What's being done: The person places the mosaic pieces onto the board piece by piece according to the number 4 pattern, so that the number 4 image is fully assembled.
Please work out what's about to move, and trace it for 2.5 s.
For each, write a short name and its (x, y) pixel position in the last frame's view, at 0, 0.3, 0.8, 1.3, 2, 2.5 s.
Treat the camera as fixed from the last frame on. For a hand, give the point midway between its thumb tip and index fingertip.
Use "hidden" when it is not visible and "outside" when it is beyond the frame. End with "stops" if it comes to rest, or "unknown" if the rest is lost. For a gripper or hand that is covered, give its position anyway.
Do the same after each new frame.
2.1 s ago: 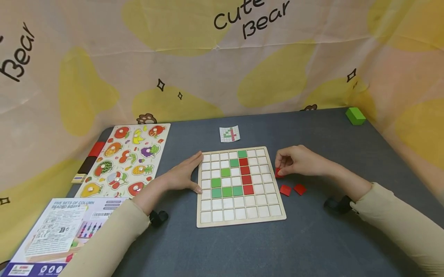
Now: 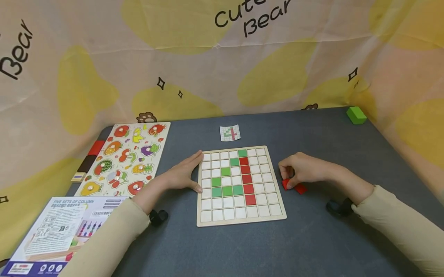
red square mosaic tile: (287, 184) (272, 179) (252, 207) (252, 212) stops
red square mosaic tile: (301, 189) (301, 189) (301, 189) (301, 189) (300, 188) (291, 180)
right hand: (284, 185) (269, 182) (251, 206) (254, 208) (294, 190) (288, 183)

